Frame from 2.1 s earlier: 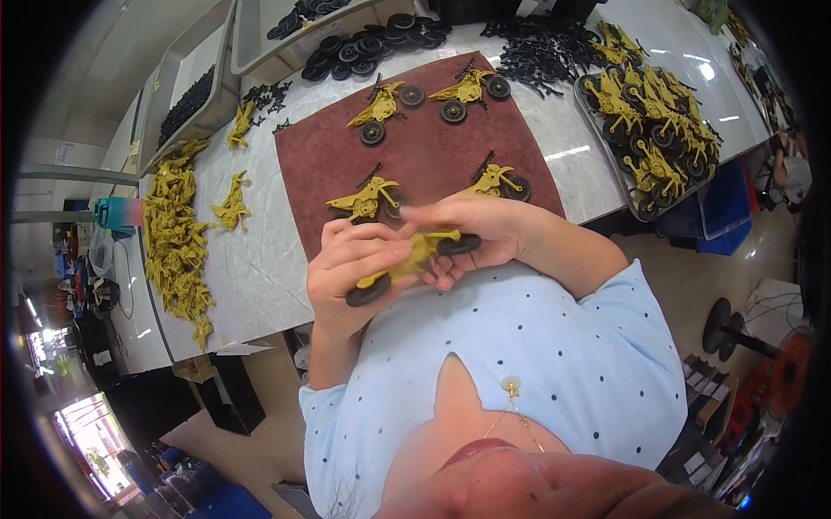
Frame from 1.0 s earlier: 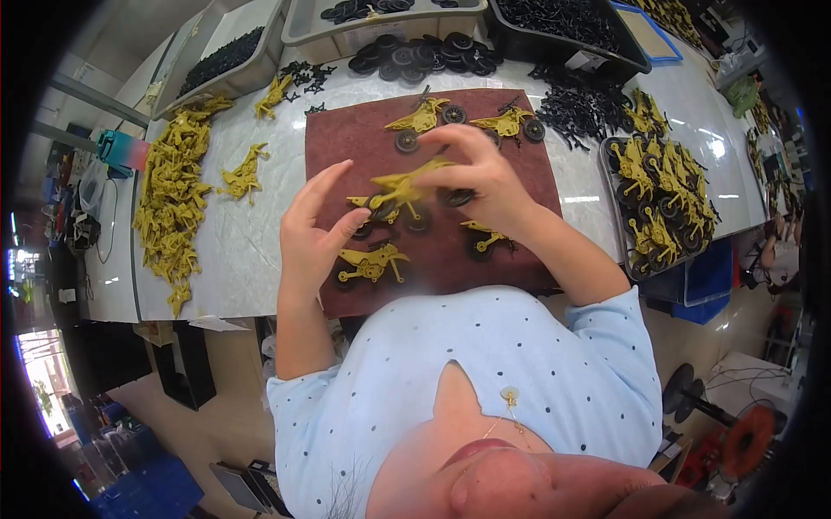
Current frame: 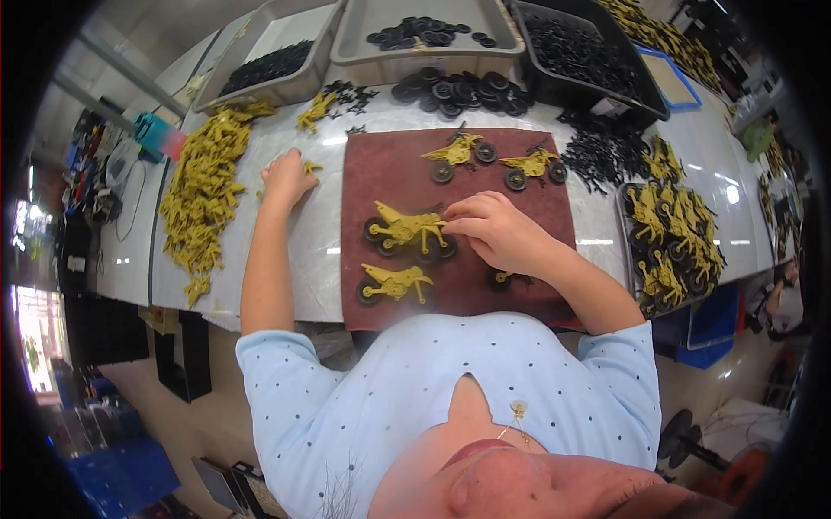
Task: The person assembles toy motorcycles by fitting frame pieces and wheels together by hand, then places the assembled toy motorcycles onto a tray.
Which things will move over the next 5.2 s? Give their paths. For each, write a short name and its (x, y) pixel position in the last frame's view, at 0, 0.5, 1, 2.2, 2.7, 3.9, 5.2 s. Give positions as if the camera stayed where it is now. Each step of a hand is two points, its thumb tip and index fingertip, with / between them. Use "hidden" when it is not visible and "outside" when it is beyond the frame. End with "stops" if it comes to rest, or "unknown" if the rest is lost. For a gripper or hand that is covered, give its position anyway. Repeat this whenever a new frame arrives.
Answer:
yellow toy motorcycle: (456, 153) (456, 153) hidden (463, 155) hidden (468, 195) (466, 233)
yellow plastic frame piece: (286, 179) (449, 132) (460, 143) (460, 152) hidden hidden hidden
left hand: (309, 178)/(299, 158) (442, 147)/(435, 115) (450, 164)/(445, 150) (455, 167)/(449, 152) (445, 150)/(444, 150) (457, 211)/(460, 185) (456, 255)/(452, 222)
right hand: (475, 236)/(450, 230) (454, 136)/(456, 128) (463, 133)/(475, 130) (478, 174)/(463, 143) (463, 138)/(455, 136) (493, 199)/(474, 184) (482, 244)/(481, 211)

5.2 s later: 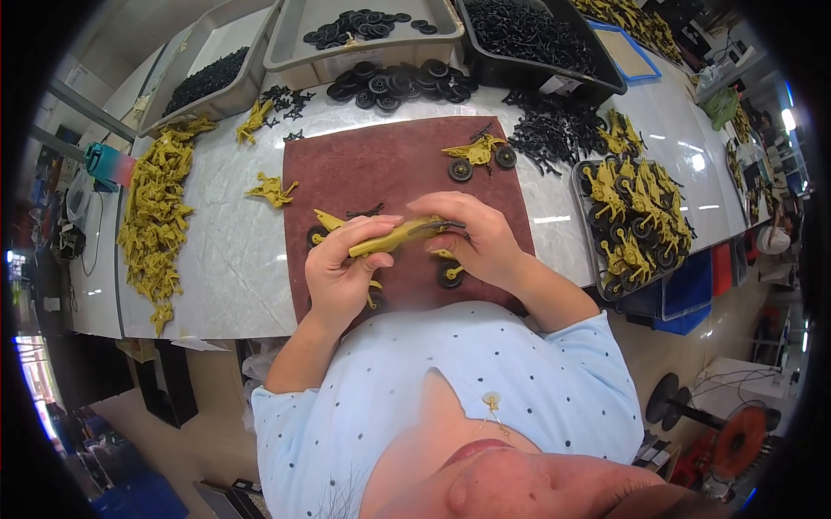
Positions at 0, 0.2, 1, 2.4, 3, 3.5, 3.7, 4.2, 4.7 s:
yellow toy motorcycle: (405, 235) (404, 238) (406, 242) (416, 244) (417, 248) (430, 244) stops
yellow plastic frame piece: (271, 191) (271, 191) (271, 191) (271, 191) (278, 195) (461, 145) (487, 144) (474, 150) (476, 148)
left hand: (394, 261)/(387, 226) (397, 257)/(390, 227) (393, 254)/(386, 209) (407, 263)/(401, 245) (266, 200)/(272, 182) (444, 152)/(446, 140) (479, 161)/(481, 138) (462, 163)/(455, 150) (466, 163)/(459, 154)
right hand: (423, 245)/(418, 211) (424, 248)/(418, 219) (428, 223)/(419, 213) (426, 259)/(422, 237) (474, 236)/(442, 235) (472, 139)/(468, 128) (489, 133)/(495, 131) (476, 142)/(491, 138) (475, 146)/(490, 134)

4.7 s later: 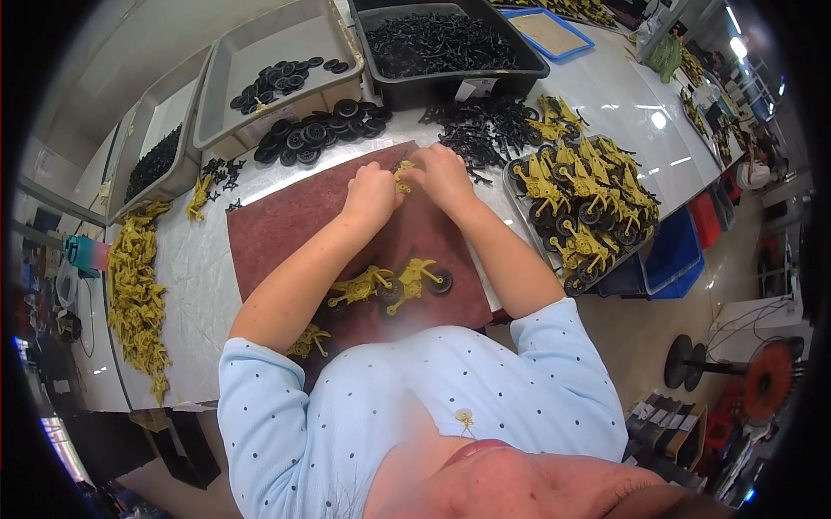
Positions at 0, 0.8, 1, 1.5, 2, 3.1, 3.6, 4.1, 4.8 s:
yellow toy motorcycle: (364, 285) (364, 285) (364, 285) (364, 285) (364, 285) (364, 285) (364, 285) (364, 285) (337, 260)
yellow toy motorcycle: (403, 179) (368, 239) (367, 256) (363, 259) (358, 261) (343, 273) (344, 280) (401, 183) (544, 189)
left hand: (396, 194)/(388, 187) (362, 259)/(354, 233) (361, 275)/(355, 250) (358, 282)/(348, 257) (353, 278)/(346, 254) (332, 286)/(328, 265) (348, 304)/(333, 269) (303, 312)/(277, 255) (326, 276)/(336, 234)
right hand: (401, 176)/(415, 159) (379, 239)/(369, 203) (378, 269)/(365, 236) (376, 273)/(363, 244) (373, 259)/(357, 237) (361, 283)/(349, 250) (354, 252)/(353, 263) (423, 173)/(407, 180) (426, 269)/(432, 255)

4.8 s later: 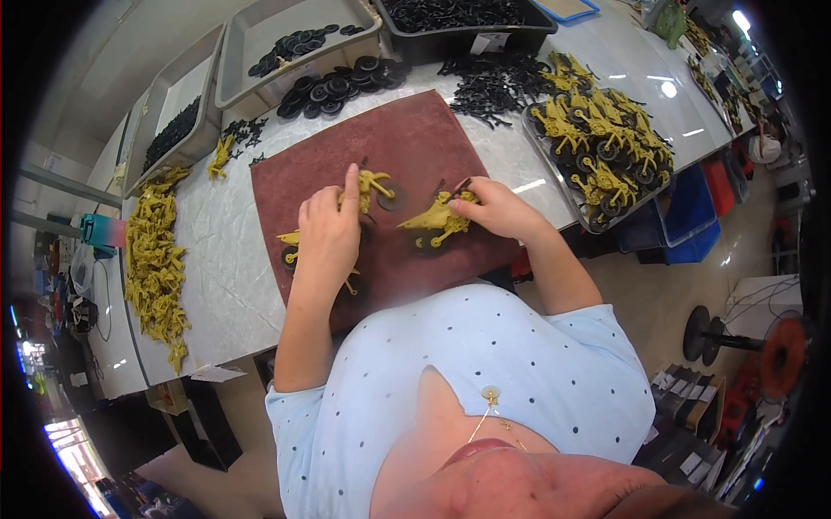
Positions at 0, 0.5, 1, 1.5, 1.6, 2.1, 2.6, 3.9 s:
yellow toy motorcycle: (362, 192) (472, 220) (477, 217) (649, 76) (642, 88) (635, 108) (626, 108) hidden
yellow toy motorcycle: (441, 215) (475, 222) (470, 213) (675, 91) (664, 98) (650, 116) (641, 120) hidden
left hand: (350, 216)/(360, 171) (418, 242)/(424, 194) (425, 266)/(421, 182) (418, 243)/(401, 173) (413, 247)/(396, 177) (397, 255)/(377, 182) (393, 271)/(371, 198) (253, 379)/(207, 335)
right hand: (450, 206)/(455, 195) (438, 190)/(433, 194) (434, 228)/(434, 191) (648, 67)/(655, 71) (641, 72)/(644, 78) (630, 104)/(639, 109) (624, 102)/(633, 102) (391, 131)/(381, 122)

